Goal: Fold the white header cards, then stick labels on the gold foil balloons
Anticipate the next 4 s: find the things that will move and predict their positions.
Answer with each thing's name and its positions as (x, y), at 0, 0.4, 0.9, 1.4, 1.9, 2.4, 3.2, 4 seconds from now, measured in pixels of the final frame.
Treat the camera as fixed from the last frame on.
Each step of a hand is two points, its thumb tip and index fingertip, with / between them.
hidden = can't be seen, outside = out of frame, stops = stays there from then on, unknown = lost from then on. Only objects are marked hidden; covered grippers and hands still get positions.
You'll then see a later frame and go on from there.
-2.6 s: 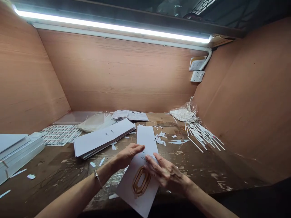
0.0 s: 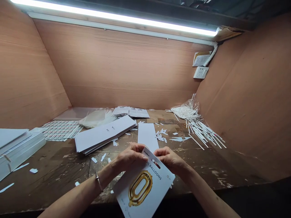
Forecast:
bunch of white header cards with gold balloon print: (143, 185) (131, 172) (113, 167) (105, 126) (105, 129) (104, 135) (103, 132) (108, 132)
left hand: (148, 159)/(151, 156) (139, 150)/(143, 146) (125, 140)/(128, 139) (111, 120)/(111, 118) (103, 145)/(106, 133) (94, 137)/(86, 129) (114, 139)/(114, 129) (138, 169)/(142, 147)
right hand: (153, 162)/(152, 163) (156, 146)/(151, 148) (139, 153)/(132, 149) unknown

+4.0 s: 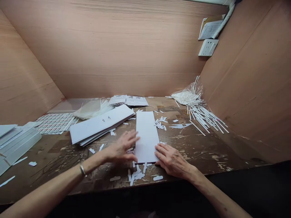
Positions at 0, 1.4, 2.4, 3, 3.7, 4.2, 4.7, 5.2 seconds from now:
bunch of white header cards with gold balloon print: (147, 134) (142, 134) (136, 166) (133, 167) (138, 165) (155, 157) (149, 146) (155, 147)
left hand: (136, 159)/(140, 137) (140, 129)/(141, 129) (140, 142)/(141, 141) (138, 138)/(135, 140) (141, 138)/(136, 140) (139, 142)/(145, 137) unknown
right hand: (157, 161)/(156, 156) (155, 162)/(146, 154) (155, 156)/(145, 147) (162, 145)/(153, 134) (151, 141)/(154, 149) (157, 139)/(158, 143) (156, 136)/(155, 135) (151, 140)/(152, 132)

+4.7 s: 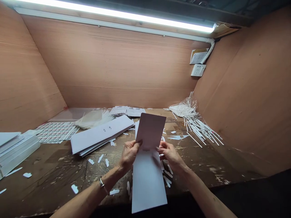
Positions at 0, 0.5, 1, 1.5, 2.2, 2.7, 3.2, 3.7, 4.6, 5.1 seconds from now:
bunch of white header cards with gold balloon print: (149, 156) (155, 158) (157, 166) (153, 158) (151, 155) (153, 157) (152, 157) (152, 157) (104, 127) (103, 132)
right hand: (156, 146)/(155, 146) (151, 150)/(152, 143) (153, 150)/(153, 149) (149, 151)/(150, 145) stops

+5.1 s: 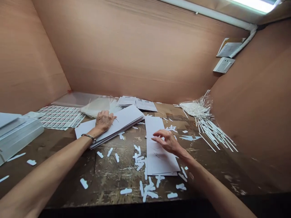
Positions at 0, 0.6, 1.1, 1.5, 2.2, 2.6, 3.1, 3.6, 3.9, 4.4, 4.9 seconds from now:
bunch of white header cards with gold balloon print: (159, 144) (159, 144) (162, 142) (170, 138) (154, 182) (152, 186) (160, 186) (154, 179) (156, 177) (162, 180) (177, 168)
left hand: (115, 116)/(111, 117) (165, 175)/(162, 154) (163, 169)/(160, 147) (171, 141)/(169, 135) (160, 148)/(159, 147) (160, 149)/(157, 150) (174, 157)/(171, 157) (161, 148)/(154, 151) (160, 145)/(155, 145) (163, 148)/(162, 149) (170, 150)/(170, 147)
right hand: (153, 138)/(153, 137) (176, 153)/(176, 154) (165, 135)/(170, 136) (186, 147)/(183, 143) (177, 172)/(168, 163) (173, 175)/(161, 168) (167, 143)/(164, 146) (162, 142)/(162, 149) (175, 150)/(167, 144) (183, 168)/(176, 161) (177, 153)/(173, 145)

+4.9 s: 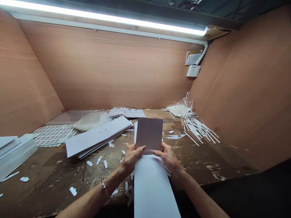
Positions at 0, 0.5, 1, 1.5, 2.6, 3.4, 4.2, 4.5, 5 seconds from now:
bunch of white header cards with gold balloon print: (151, 161) (155, 162) (154, 159) (158, 168) (97, 128) (99, 134) stops
bunch of white header cards with gold balloon print: (141, 136) (141, 136) (141, 136) (141, 136) (141, 136) (141, 136) (141, 136) (144, 143) (144, 136)
left hand: (147, 147)/(149, 145) (151, 151)/(153, 156) (148, 145)/(151, 144) (153, 153)/(158, 154) (106, 124)/(103, 123) (133, 151)/(131, 141) (147, 176)/(144, 164) (146, 170)/(140, 164) unknown
right hand: (153, 149)/(152, 144) (153, 153)/(154, 148) (155, 155)/(153, 144) unknown

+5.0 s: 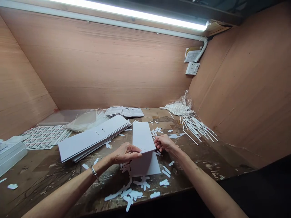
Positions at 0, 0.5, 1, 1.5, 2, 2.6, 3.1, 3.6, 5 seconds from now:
bunch of white header cards with gold balloon print: (143, 137) (144, 146) (143, 142) (146, 149) (131, 179) (131, 178) (134, 176) (133, 173) (164, 175)
right hand: (153, 136)/(155, 141) (146, 136)/(152, 136) (155, 139)/(155, 131) (152, 136)/(150, 131) (149, 170)/(140, 161) (151, 143)/(146, 144) (139, 143)/(141, 148) (149, 149)/(143, 147) (157, 155)/(157, 154)

